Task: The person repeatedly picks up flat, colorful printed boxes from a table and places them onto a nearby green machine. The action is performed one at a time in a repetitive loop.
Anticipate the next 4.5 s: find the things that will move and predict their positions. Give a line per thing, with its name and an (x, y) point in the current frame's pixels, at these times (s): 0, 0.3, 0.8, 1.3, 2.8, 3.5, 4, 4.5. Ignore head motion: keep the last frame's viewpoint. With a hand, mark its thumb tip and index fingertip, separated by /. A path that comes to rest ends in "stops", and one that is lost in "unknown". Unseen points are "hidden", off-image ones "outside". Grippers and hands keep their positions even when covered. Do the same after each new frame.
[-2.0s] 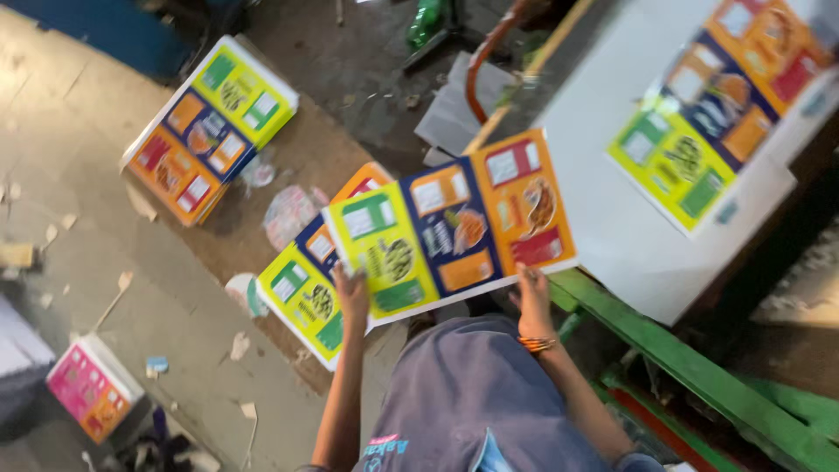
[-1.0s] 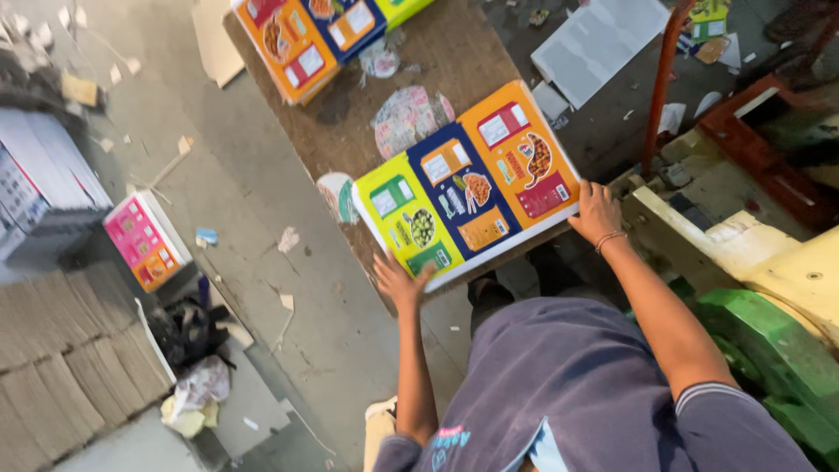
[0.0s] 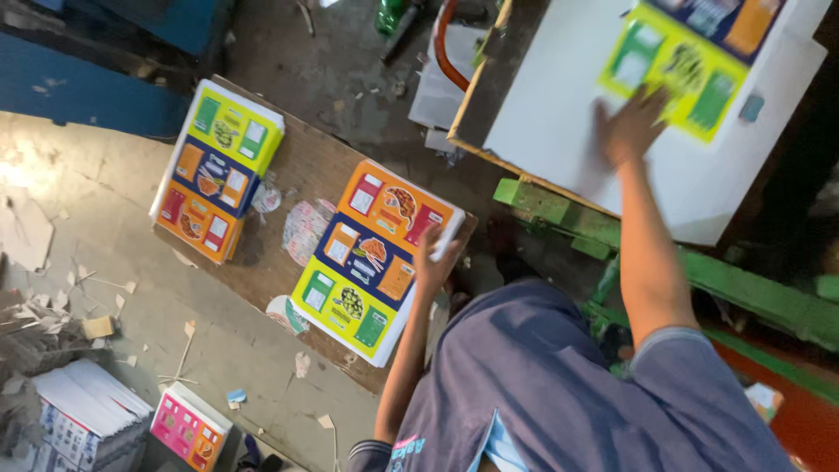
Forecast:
colorful printed sheet: (718, 10) (495, 144) (363, 258) (361, 262) (354, 263) hidden hidden hidden
colorful printed sheet: hidden outside hidden hidden (458, 138) (361, 255) (364, 255) (373, 261)
left hand: (457, 238)/(436, 219) (422, 211)/(415, 201) (314, 334)/(303, 335) (313, 312)/(297, 315) (395, 221)/(387, 221) (314, 311)/(296, 308) (319, 312)/(289, 326) (460, 245)/(450, 229)
right hand: (602, 74)/(659, 50) (549, 190)/(541, 188) (476, 177)/(472, 181) (432, 204)/(438, 197) (526, 215)/(517, 217) (436, 191)/(449, 168) (438, 216)/(447, 180) (722, 202)/(681, 137)

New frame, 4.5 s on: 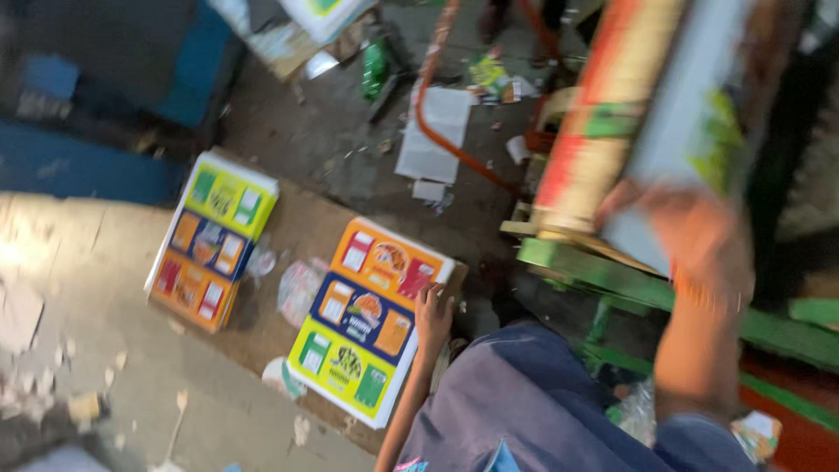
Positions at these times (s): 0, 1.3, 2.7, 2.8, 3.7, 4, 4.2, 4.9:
colorful printed sheet: (728, 118) (361, 310) (368, 319) (368, 319) hidden hidden hidden hidden
colorful printed sheet: hidden hidden (604, 157) (518, 153) (374, 314) (373, 312) (374, 311) (367, 319)
left hand: (452, 296)/(442, 281) (337, 378)/(331, 376) (478, 255)/(469, 241) (455, 242)/(453, 231) (343, 378)/(305, 404) (412, 396)/(353, 393) (415, 397)/(357, 392) (359, 348)/(320, 356)
right hand: (677, 254)/(633, 198) (443, 262)/(446, 262) (543, 171)/(584, 144) (476, 246)/(473, 221) (435, 253)/(437, 239) (441, 257)/(444, 246) (442, 261)/(446, 249) (699, 102)/(741, 86)

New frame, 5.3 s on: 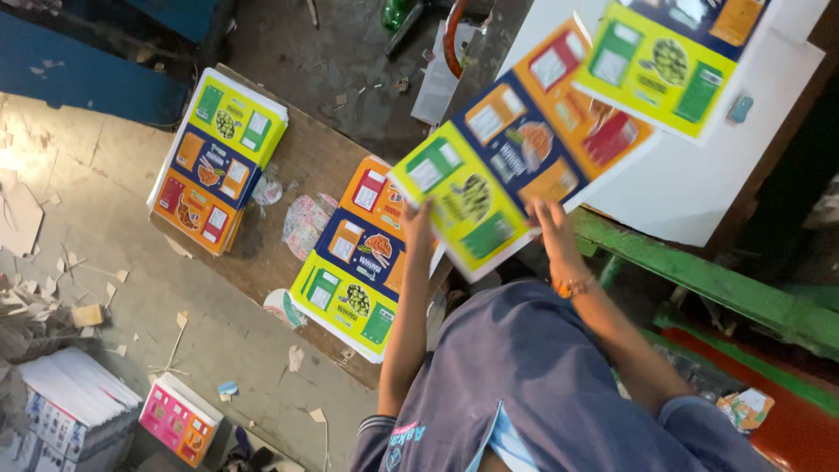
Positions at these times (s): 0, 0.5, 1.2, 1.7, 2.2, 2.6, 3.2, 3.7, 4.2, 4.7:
colorful printed sheet: (522, 144) (364, 251) (359, 251) (364, 252) (395, 265) (395, 265) hidden hidden hidden hidden
colorful printed sheet: (695, 10) hidden hidden hidden (685, 96) (448, 170) (370, 254) stops
colorful printed sheet: hidden hidden hidden hidden hidden (682, 82) hidden hidden hidden (547, 89)
left hand: (434, 188)/(429, 183) (312, 310)/(307, 307) (409, 340)/(358, 327) (390, 342)/(349, 333) (458, 241)/(447, 223) (381, 241)/(366, 234) (324, 311)/(303, 318) (323, 315)/(300, 314) (364, 278)/(344, 275) (478, 186)/(472, 174)
right hand: (539, 195)/(530, 198) (468, 193)/(473, 183) (448, 229)/(453, 186) (443, 239)/(439, 195) (619, 92)/(679, 72) (528, 228)/(516, 226) (447, 211)/(448, 193) (451, 218)/(456, 200) (558, 219)/(568, 203) (534, 169)/(515, 172)

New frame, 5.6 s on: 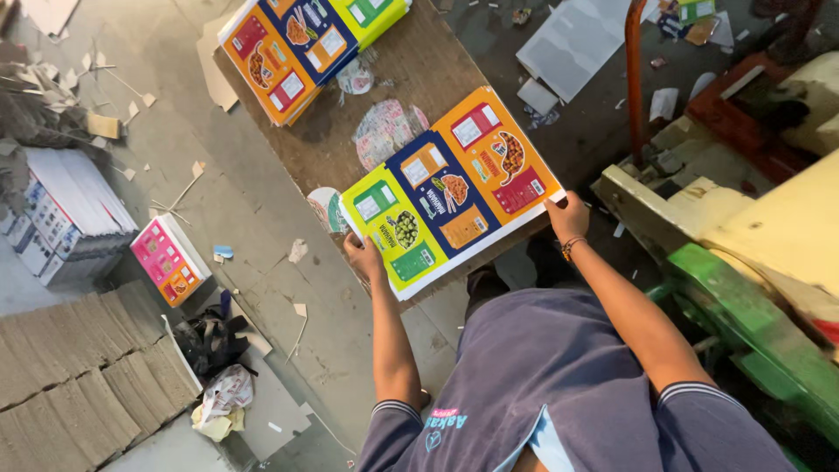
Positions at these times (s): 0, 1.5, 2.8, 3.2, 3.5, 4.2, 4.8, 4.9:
colorful printed sheet: (451, 191) (480, 203) hidden hidden hidden hidden hidden hidden
colorful printed sheet: hidden (751, 115) (450, 194) (453, 197) (453, 197) (453, 197) hidden hidden
colorful printed sheet: hidden outside outside outside outside (524, 185) (438, 190) (443, 190)
left hand: (362, 225)/(346, 220) (608, 179)/(606, 168) (378, 226)/(350, 226) (447, 225)/(423, 212) (585, 224)/(586, 202) (417, 204)/(396, 190) (366, 220)/(338, 210) (366, 222)/(338, 212)
right hand: (540, 189)/(554, 189) (628, 218)/(618, 205) (538, 182)/(557, 165) (586, 237)/(597, 218) outside (663, 223)/(641, 224) (547, 180)/(565, 169) (551, 182)/(568, 171)

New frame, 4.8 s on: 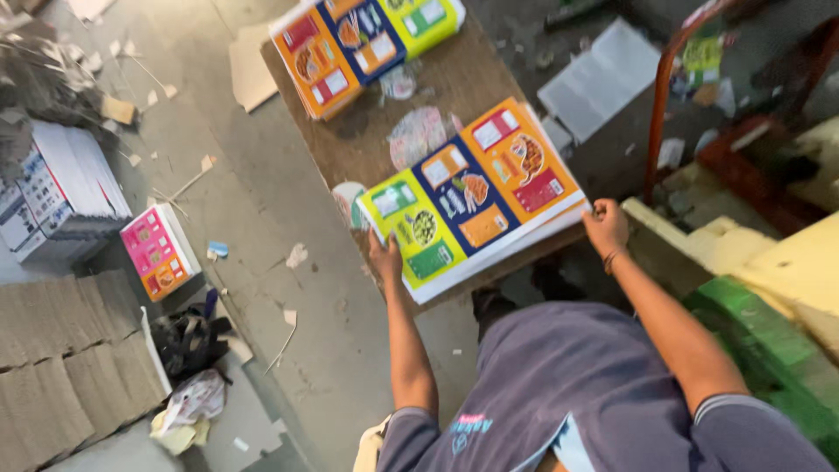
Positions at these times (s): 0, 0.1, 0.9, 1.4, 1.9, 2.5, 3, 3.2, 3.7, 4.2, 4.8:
colorful printed sheet: hidden hidden hidden outside (556, 216) (493, 201) (488, 196) (491, 195) (562, 196) (562, 196) hidden
colorful printed sheet: hidden hidden hidden hidden outside outside outside outside outside (629, 171) (478, 203)
left hand: (392, 219)/(366, 206) (391, 222)/(365, 209) (397, 230)/(371, 213) (583, 217)/(569, 193) (426, 206)/(409, 191) (411, 219)/(364, 210) (425, 226)/(376, 213) (422, 226)/(377, 214) (488, 207)/(464, 183) (508, 187)/(498, 174) (396, 218)/(360, 210)
right hand: (574, 200)/(591, 192) (576, 203)/(593, 195) (644, 275)/(663, 256) (790, 193)/outside (654, 275)/(646, 276) (575, 200)/(588, 186) (561, 201)/(577, 190) (555, 208)/(574, 193) (834, 209)/outside (661, 264)/(640, 255) (569, 191)/(579, 184)

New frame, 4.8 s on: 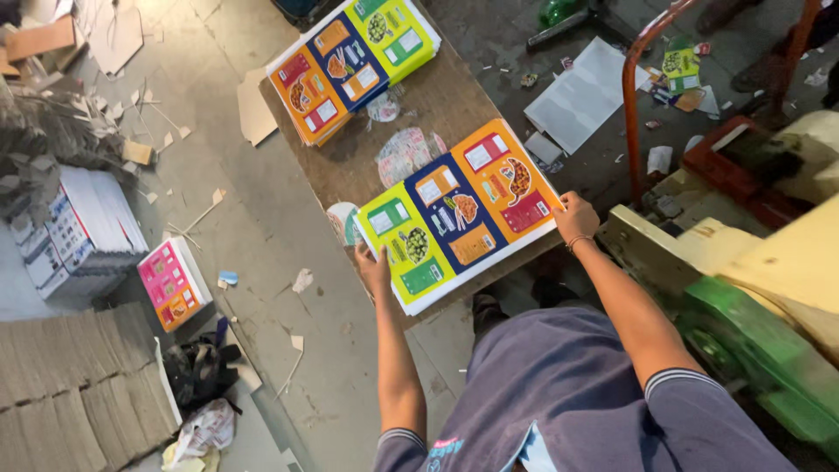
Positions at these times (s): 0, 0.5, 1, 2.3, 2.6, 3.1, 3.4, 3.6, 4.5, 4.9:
colorful printed sheet: outside outside outside (456, 213) (461, 215) (445, 209) (445, 209) (445, 209) (445, 209) hidden
colorful printed sheet: hidden hidden hidden hidden hidden hidden hidden outside (464, 231) (461, 216)
left hand: (384, 233)/(350, 227) (400, 231)/(365, 224) (585, 273)/(594, 250) (389, 241)/(357, 242) (403, 245)/(365, 244) (523, 261)/(527, 218) (552, 237)/(571, 212) (553, 237)/(572, 212) (390, 260)/(390, 252) (386, 251)/(371, 246)

